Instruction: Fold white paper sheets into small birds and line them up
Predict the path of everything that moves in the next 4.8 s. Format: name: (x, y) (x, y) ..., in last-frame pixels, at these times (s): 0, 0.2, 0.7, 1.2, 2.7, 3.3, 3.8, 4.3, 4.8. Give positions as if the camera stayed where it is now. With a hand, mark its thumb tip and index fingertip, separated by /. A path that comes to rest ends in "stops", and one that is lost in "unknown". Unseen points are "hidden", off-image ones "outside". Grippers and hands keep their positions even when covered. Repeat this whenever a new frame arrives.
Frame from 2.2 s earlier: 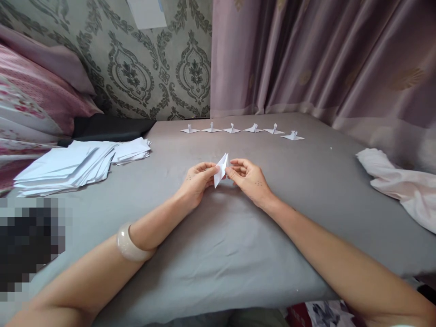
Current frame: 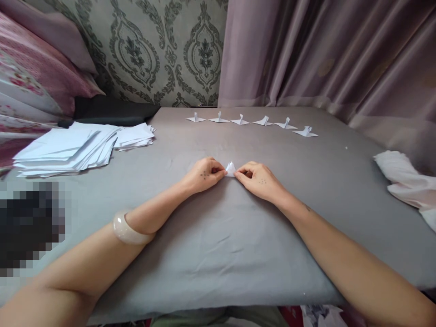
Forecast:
left hand: (226, 172)/(225, 177) (227, 171)/(224, 178) (227, 172)/(219, 179) (227, 174)/(219, 179) (229, 176)/(235, 177) (229, 175)/(235, 174) (228, 174)/(235, 174) (221, 167)/(220, 167) (222, 175)/(225, 170)
right hand: (236, 173)/(235, 179) (235, 172)/(237, 178) (235, 172)/(238, 179) (235, 172)/(239, 180) (243, 182)/(232, 182) (249, 185)/(236, 185) (251, 186)/(239, 187) (248, 174)/(240, 172) (245, 186)/(230, 184)

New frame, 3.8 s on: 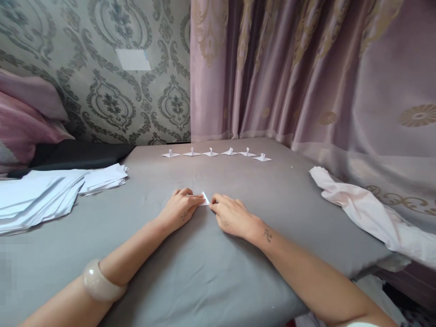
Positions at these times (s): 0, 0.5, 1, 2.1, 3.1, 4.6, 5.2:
left hand: (200, 202)/(207, 202) (192, 198)/(193, 197) (193, 205)/(197, 200) (199, 194)/(196, 197) (190, 199)/(196, 195) (202, 195)/(196, 200) (202, 195)/(196, 200)
right hand: (220, 210)/(211, 214) (217, 200)/(211, 199) (215, 211)/(202, 212) (207, 192)/(207, 196) (215, 194)/(209, 193) (211, 195)/(206, 195) (212, 194)/(207, 196)

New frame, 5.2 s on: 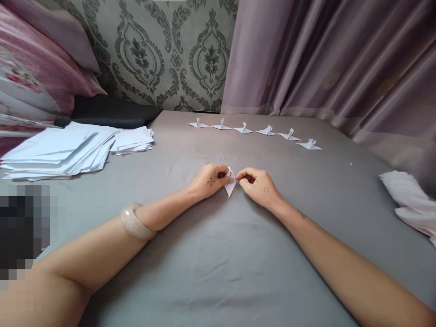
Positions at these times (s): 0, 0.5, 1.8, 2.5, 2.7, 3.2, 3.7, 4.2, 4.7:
left hand: (232, 179)/(225, 183) (232, 178)/(227, 183) (231, 176)/(233, 176) stops
right hand: (243, 181)/(237, 180) (239, 176)/(233, 177) (235, 173)/(235, 179) (233, 170)/(235, 178) (231, 171)/(237, 179) (230, 173)/(236, 177) (231, 174)/(238, 178) stops

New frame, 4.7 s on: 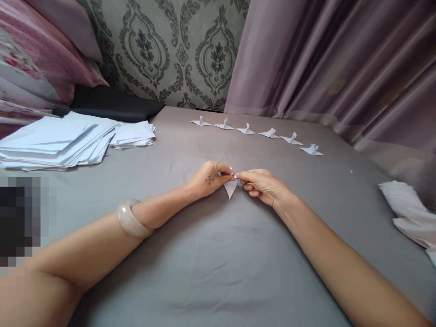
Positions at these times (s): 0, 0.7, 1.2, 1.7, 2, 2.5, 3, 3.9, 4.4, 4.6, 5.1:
white folded paper bird: (231, 185) (232, 186) (232, 185) (229, 181) (230, 178) (227, 173) (231, 178) (230, 182) stops
left hand: (234, 177)/(235, 179) (237, 178)/(236, 180) (237, 175)/(235, 177) (234, 170)/(232, 174) (232, 178)/(230, 173) (224, 176)/(219, 179) (224, 180)/(226, 179) (230, 178)/(229, 180) stops
right hand: (234, 178)/(242, 180) (237, 177)/(244, 180) (239, 176)/(245, 177) (237, 172)/(234, 174) (240, 171)/(233, 172) (233, 179)/(233, 179) (235, 180)/(235, 183) (240, 181)/(236, 181) (240, 184)/(237, 185) (239, 182)/(237, 182) (240, 181)/(235, 182)

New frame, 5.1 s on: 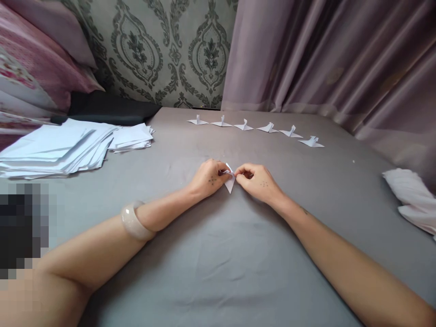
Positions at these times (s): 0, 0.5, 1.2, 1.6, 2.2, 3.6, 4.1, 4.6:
right hand: (239, 177)/(235, 178) (235, 174)/(231, 177) (234, 172)/(237, 177) (232, 171)/(239, 176) (234, 176)/(242, 178) (235, 176)/(241, 179) (237, 174)/(244, 176) (238, 168)/(241, 170)

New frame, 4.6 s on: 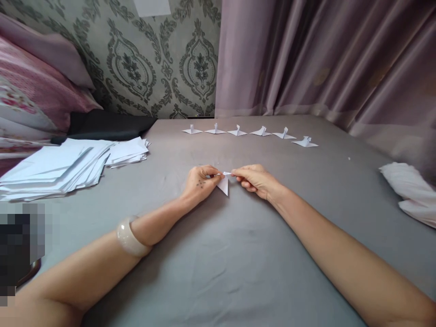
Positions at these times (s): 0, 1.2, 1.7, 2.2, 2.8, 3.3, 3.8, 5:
white folded paper bird: (225, 183) (214, 172) (212, 174) (211, 175) (276, 144) (277, 139) stops
left hand: (223, 176)/(225, 179) (211, 170)/(208, 174) (196, 172)/(206, 166) (201, 175)/(208, 174) (198, 166)/(202, 163) (203, 165)/(205, 164) (202, 166)/(203, 164) unknown
right hand: (231, 174)/(235, 176) (234, 177)/(238, 182) (229, 181)/(226, 183) (212, 180)/(216, 180) (280, 148)/(278, 149) (279, 142)/(279, 143) (278, 142)/(280, 144) (251, 176)/(248, 173)

